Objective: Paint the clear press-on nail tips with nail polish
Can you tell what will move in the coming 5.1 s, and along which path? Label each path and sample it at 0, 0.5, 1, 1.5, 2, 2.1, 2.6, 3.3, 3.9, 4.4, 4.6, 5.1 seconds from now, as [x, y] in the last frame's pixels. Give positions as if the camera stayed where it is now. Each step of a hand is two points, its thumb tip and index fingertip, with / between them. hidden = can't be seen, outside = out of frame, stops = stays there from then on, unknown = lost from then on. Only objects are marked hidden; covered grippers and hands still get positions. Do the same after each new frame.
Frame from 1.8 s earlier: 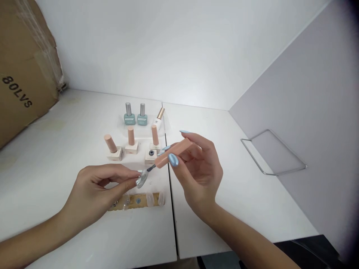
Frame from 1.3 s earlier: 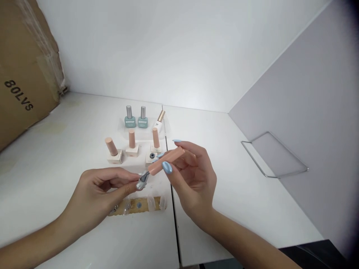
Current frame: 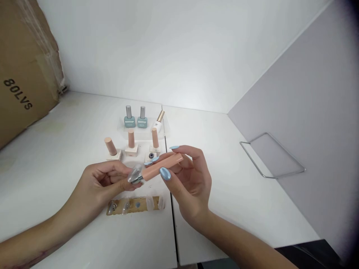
peach-handled nail polish brush: [160, 167] [170, 158] [169, 153] [161, 167] [159, 168] [162, 163] [161, 172] [168, 161] [170, 152] [161, 168] [163, 161] [164, 166]
clear press-on nail tip on a holder: [135, 174] [132, 175] [132, 175] [137, 173] [137, 174] [138, 175] [138, 176] [139, 180] [140, 184] [138, 175] stops
left hand: [138, 180]/[135, 181] [137, 183]/[131, 183] [138, 180]/[132, 182] [134, 174]/[133, 174] [135, 175]/[136, 174] [134, 176]/[136, 176] [134, 175]/[136, 174] [134, 178]/[138, 179] [134, 180]/[139, 180] [142, 178]/[139, 178] [143, 180]/[138, 179] [142, 180]/[136, 180]
right hand: [160, 170]/[173, 153] [169, 160]/[182, 147] [170, 154]/[182, 145] [161, 172]/[175, 156] [160, 171]/[173, 156] [163, 166]/[176, 152] [161, 174]/[175, 157] [166, 163]/[180, 149] [169, 153]/[181, 142] [160, 173]/[172, 154] [164, 163]/[175, 149] [164, 165]/[177, 151]

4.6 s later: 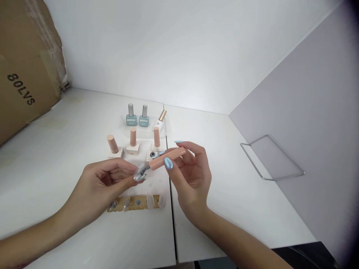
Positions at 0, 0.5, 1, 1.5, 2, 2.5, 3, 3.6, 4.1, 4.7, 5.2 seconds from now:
peach-handled nail polish brush: [165, 159] [167, 164] [172, 150] [168, 152] [162, 168] [170, 155] [170, 151] [163, 167] [169, 153] [163, 161] [165, 165]
left hand: [145, 177]/[140, 177] [144, 177]/[138, 177] [140, 176]/[138, 180] [141, 175]/[139, 176] [142, 176]/[139, 178] [141, 179]/[134, 181] [143, 180]/[133, 181] [137, 171]/[136, 171] [136, 174]/[136, 174] [138, 173]/[139, 173] [136, 174]/[140, 174]
right hand: [166, 161]/[177, 148] [167, 163]/[180, 150] [174, 148]/[183, 144] [170, 148]/[178, 144] [160, 169]/[176, 152] [171, 155]/[183, 146] [173, 149]/[182, 146] [164, 168]/[178, 154] [170, 152]/[182, 145] [163, 162]/[176, 150] [166, 165]/[180, 151]

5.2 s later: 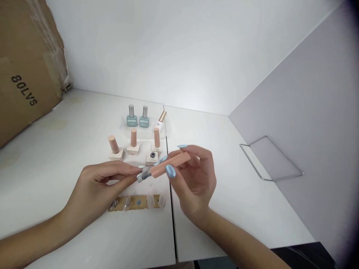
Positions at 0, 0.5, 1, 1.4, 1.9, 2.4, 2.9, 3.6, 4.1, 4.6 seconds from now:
peach-handled nail polish brush: [168, 165] [171, 151] [165, 161] [174, 152] [170, 154] [163, 168] [172, 154] [173, 152] [166, 159] [165, 167]
right hand: [168, 165]/[182, 152] [173, 150]/[182, 145] [166, 162]/[177, 149] [175, 152]/[185, 146] [171, 154]/[181, 146] [163, 168]/[177, 155] [174, 153]/[183, 146] [175, 151]/[184, 146] [166, 160]/[178, 149] [164, 169]/[179, 154]

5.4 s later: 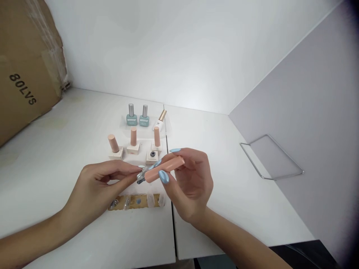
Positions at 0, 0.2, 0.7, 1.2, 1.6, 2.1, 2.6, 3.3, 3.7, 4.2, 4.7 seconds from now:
peach-handled nail polish brush: [162, 170] [167, 156] [162, 165] [172, 149] [161, 163] [172, 150] [166, 159] [166, 158] [165, 165] [172, 151] [165, 159]
right hand: [163, 170]/[177, 156] [167, 156]/[178, 145] [162, 167]/[175, 153] [174, 146]/[182, 143] [160, 167]/[174, 154] [173, 150]/[184, 143] [165, 160]/[177, 147] [166, 157]/[178, 146] [164, 165]/[179, 150] [173, 150]/[183, 143] [165, 158]/[176, 147]

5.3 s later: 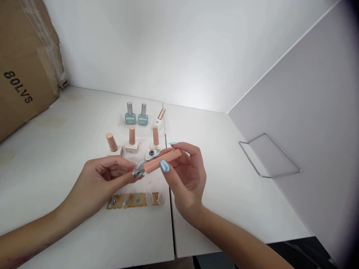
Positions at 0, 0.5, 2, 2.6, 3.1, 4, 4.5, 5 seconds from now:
peach-handled nail polish brush: [160, 161] [169, 153] [171, 153] [175, 152] [175, 152] [174, 152] [173, 153] [172, 156]
clear press-on nail tip on a holder: [139, 170] [137, 169] [135, 169] [132, 166] [133, 170] [132, 166] [132, 171] [133, 173]
left hand: [142, 172]/[138, 172] [141, 174]/[137, 172] [141, 174]/[136, 172] [137, 169]/[137, 159] [134, 171]/[132, 169] [139, 174]/[134, 172] [138, 173]/[135, 171] [138, 175]/[136, 169]
right hand: [162, 163]/[173, 149] [170, 154]/[180, 144] [174, 154]/[185, 143] [177, 152]/[188, 142] [178, 151]/[188, 142] [177, 151]/[187, 143] [175, 152]/[184, 143] [173, 155]/[184, 144]

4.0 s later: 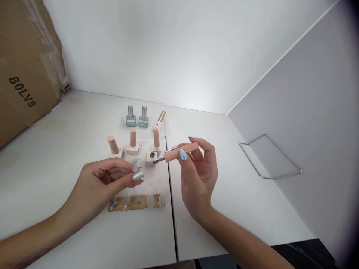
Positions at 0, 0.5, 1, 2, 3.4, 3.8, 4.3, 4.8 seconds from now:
peach-handled nail polish brush: [178, 152] [177, 154] [176, 156] [172, 151] [167, 164] [175, 148] [169, 157] [163, 165]
clear press-on nail tip on a holder: [137, 167] [137, 172] [137, 174] [141, 176] [143, 175] [143, 177] stops
left hand: [143, 174]/[138, 173] [143, 174]/[140, 172] [143, 176]/[141, 170] [145, 181]/[143, 178] [147, 177]/[147, 175] [143, 177]/[144, 175] [143, 178]/[148, 177] [143, 176]/[149, 176]
right hand: [181, 152]/[191, 144] [180, 153]/[188, 144] [178, 155]/[188, 145] [174, 151]/[183, 144] [165, 167]/[178, 150] [177, 146]/[186, 141] [169, 157]/[180, 145] [163, 167]/[176, 150]

